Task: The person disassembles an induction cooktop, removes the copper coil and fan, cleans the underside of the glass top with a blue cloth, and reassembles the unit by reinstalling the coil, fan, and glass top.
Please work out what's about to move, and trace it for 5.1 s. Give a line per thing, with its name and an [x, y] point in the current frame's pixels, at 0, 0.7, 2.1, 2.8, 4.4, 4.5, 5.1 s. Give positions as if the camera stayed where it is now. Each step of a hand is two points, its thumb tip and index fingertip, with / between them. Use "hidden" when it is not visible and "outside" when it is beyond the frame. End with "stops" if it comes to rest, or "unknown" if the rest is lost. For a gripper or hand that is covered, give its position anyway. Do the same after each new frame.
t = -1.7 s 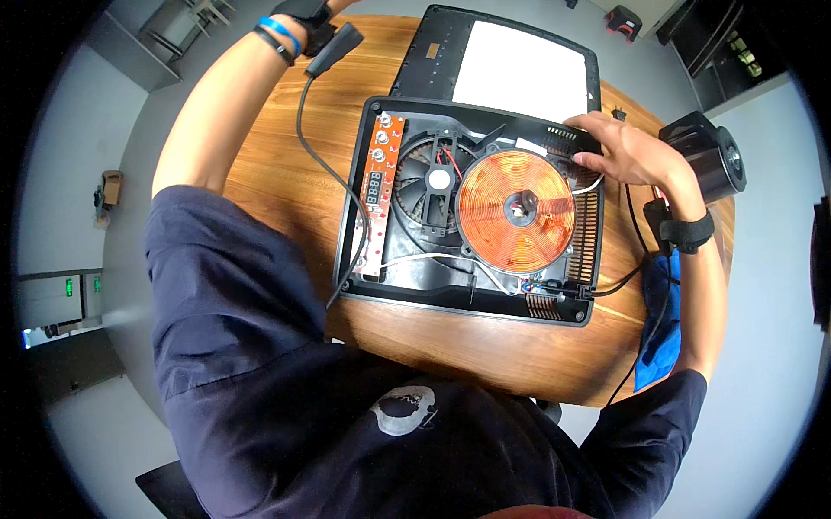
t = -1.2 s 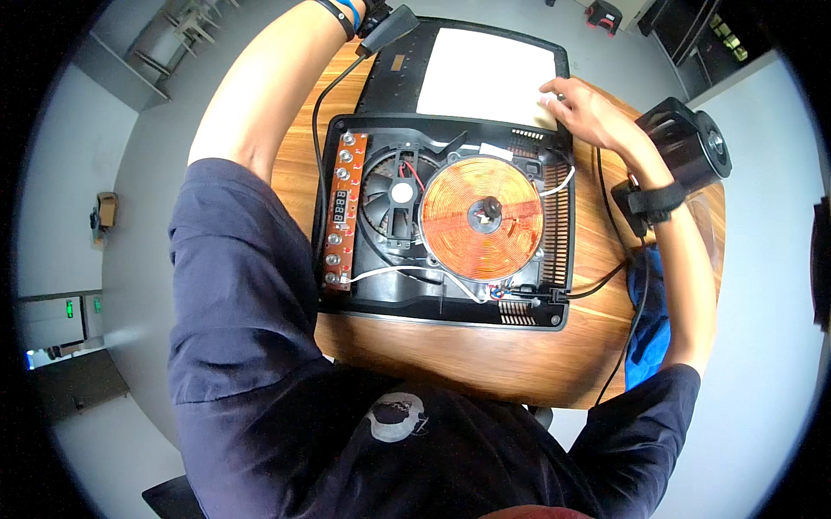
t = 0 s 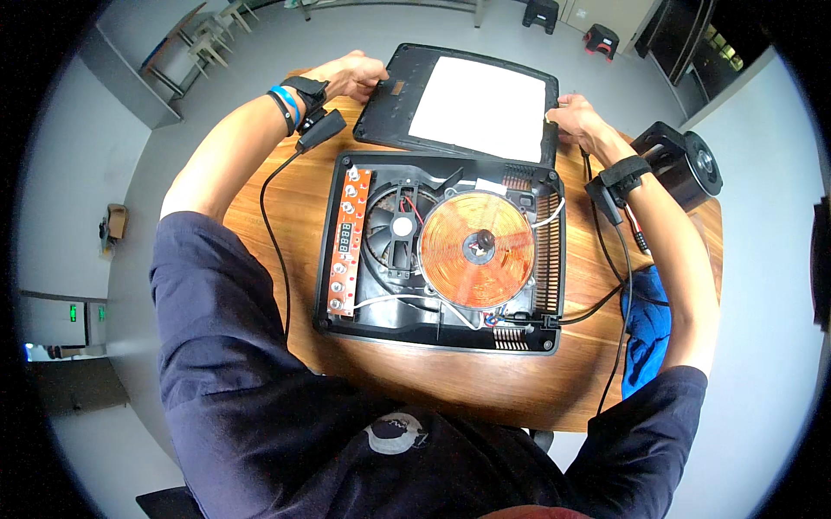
black cooktop glass top panel: [461, 103] [438, 94] [398, 83] [435, 58] [443, 179] stops
left hand: [384, 75]/[376, 74] [352, 64]/[369, 65] [300, 60]/[310, 43] [324, 54]/[324, 34] [305, 168]/[336, 148] [305, 165]/[335, 145] [325, 147]/[333, 116]
right hand: [544, 116]/[557, 102] [527, 98]/[535, 82] [513, 81]/[517, 67] [549, 94]/[554, 82] [561, 206]/[548, 155] [562, 206]/[552, 156] [563, 202]/[567, 193]

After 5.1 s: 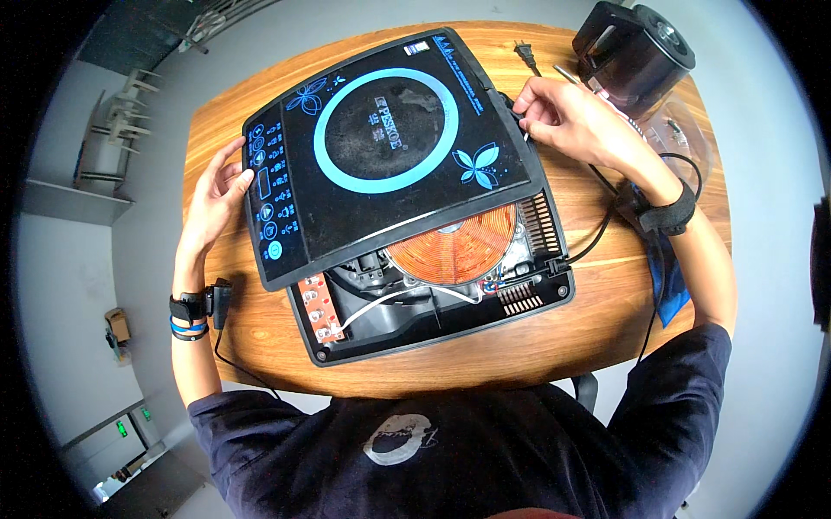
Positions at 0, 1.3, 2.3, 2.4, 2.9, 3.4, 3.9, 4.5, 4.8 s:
black cooktop glass top panel: [380, 153] [297, 57] [402, 211] [401, 220] stops
blue cleaning cloth: [667, 272] [667, 272] [667, 272] [667, 272] [667, 272] [654, 223] [737, 231] [249, 179] [266, 256]
left hand: [251, 173]/[245, 138] [171, 154]/[155, 124] [258, 245]/[247, 203] [244, 240]/[233, 198] [251, 215]/[253, 136] [257, 220]/[265, 143] [260, 221]/[269, 146] [271, 207]/[267, 150] [270, 203]/[260, 154]
right hand: [522, 123]/[523, 111] [560, 23]/outside [527, 90]/[520, 58] [543, 77]/[536, 52] [684, 201]/[689, 181] [666, 250]/[675, 192] [756, 237]/[773, 201] [389, 158]/[320, 149] [456, 239]/[396, 244]

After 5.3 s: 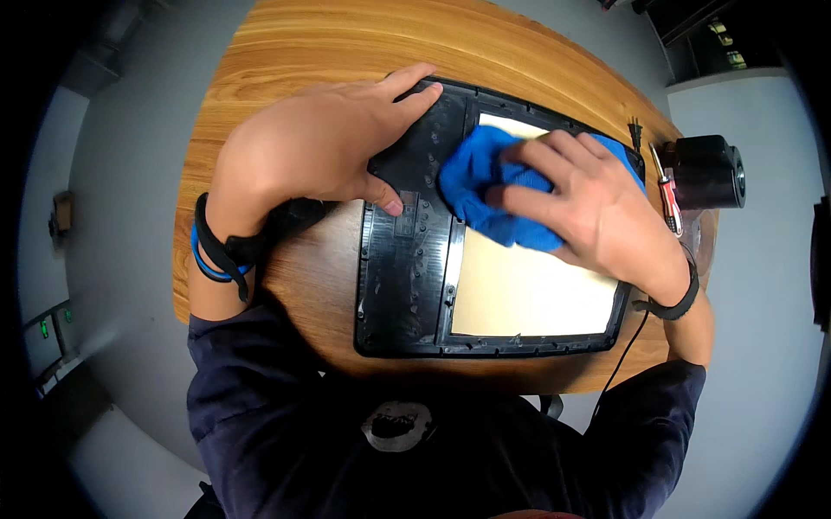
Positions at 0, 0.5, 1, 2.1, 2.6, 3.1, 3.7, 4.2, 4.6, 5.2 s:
blue cleaning cloth: [504, 187] [536, 276] [620, 273] [668, 236] [642, 185] [406, 126] [469, 19] [383, 107] [372, 150] [420, 222]
left hand: [373, 194]/[436, 86] [362, 194]/[436, 84] [373, 191]/[426, 85] [351, 189]/[422, 74] [370, 149]/[423, 67] [387, 91]/[406, 74] [380, 97]/[398, 64] [374, 100]/[389, 90] [374, 97]/[397, 79] [388, 75]/[401, 70]
right hand: [533, 225]/[494, 199] [530, 328]/[499, 322] [609, 309]/[587, 283] [633, 272]/[618, 245] [613, 214]/[602, 175] [462, 144]/[419, 123] [428, 83]/[407, 76] [434, 131]/[404, 114] [445, 153]/[389, 147] [430, 334]/[401, 325]

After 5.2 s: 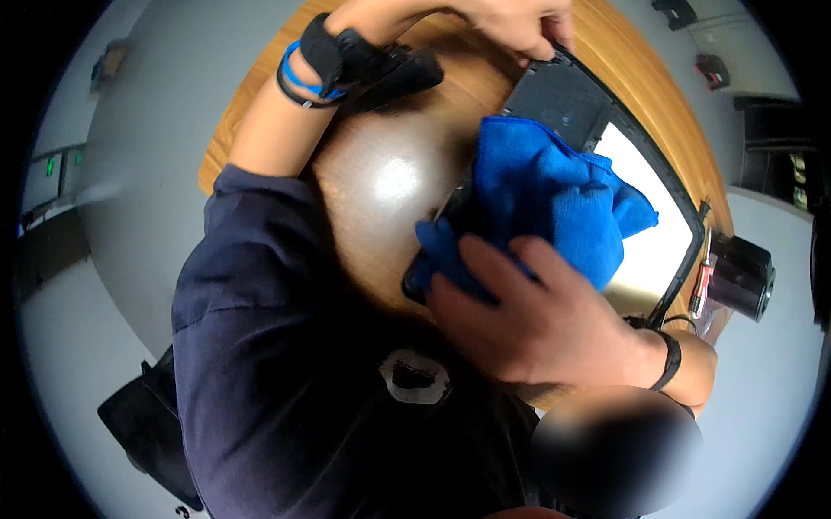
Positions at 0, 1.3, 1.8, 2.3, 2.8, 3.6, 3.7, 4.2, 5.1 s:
blue cleaning cloth: [545, 208] [597, 139] [587, 126] [590, 125] [614, 149] [634, 196] [622, 194] [667, 239] [671, 270]
left hand: [549, 55]/[554, 55] [537, 55]/[549, 40] [528, 62]/[569, 21] [528, 59]/[570, 20] [529, 63]/[559, 44] [536, 125]/[609, 67] [526, 126]/[601, 61] [518, 109]/[600, 61] [514, 111]/[592, 56]
right hand: [488, 314]/[466, 296] [605, 112]/[607, 85] [578, 92]/[561, 40] [594, 69]/[581, 25] [620, 139]/[628, 94] [631, 172]/[661, 122] [605, 161]/[629, 111] [686, 255]/[709, 227] [661, 290]/[685, 259]

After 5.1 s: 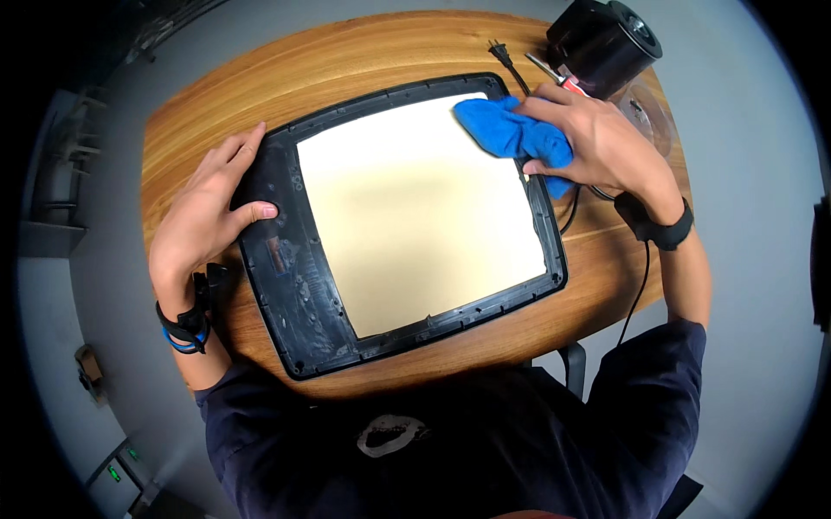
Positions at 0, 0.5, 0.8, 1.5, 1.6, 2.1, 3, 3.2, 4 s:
blue cleaning cloth: [519, 135] [520, 95] [555, 141] [543, 96] [530, 87] [553, 132] [547, 95] [541, 102] [564, 152]
right hand: [535, 159]/[518, 113] [545, 105]/[516, 97] [573, 163]/[557, 155] [551, 120]/[533, 107] [542, 111]/[519, 101] [551, 162]/[548, 145] [567, 136]/[542, 128] [558, 146]/[542, 140] [573, 199]/[560, 192]

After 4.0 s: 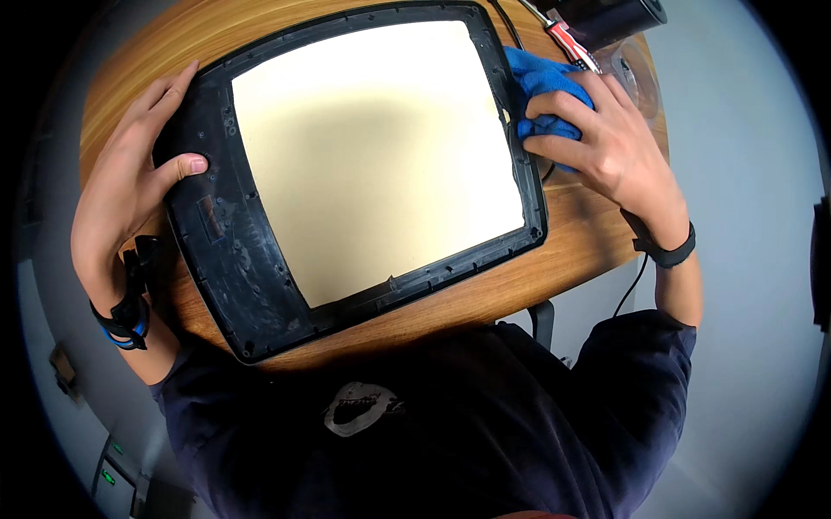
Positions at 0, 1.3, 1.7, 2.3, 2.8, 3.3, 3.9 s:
blue cleaning cloth: [548, 96] [579, 195] [560, 202] [422, 252] [414, 254] [558, 202] [555, 154]
left hand: [202, 168]/[193, 66] [190, 152]/[187, 60] [217, 159]/[179, 59] [213, 149]/[190, 54] [226, 160]/[198, 59] [207, 165]/[203, 64] [210, 166]/[200, 67]
right hand: [554, 147]/[541, 138] [578, 260]/[568, 242] [570, 259]/[560, 245] [419, 305]/[368, 320] [414, 338]/[382, 340] [588, 240]/[561, 213] [577, 173]/[539, 129]

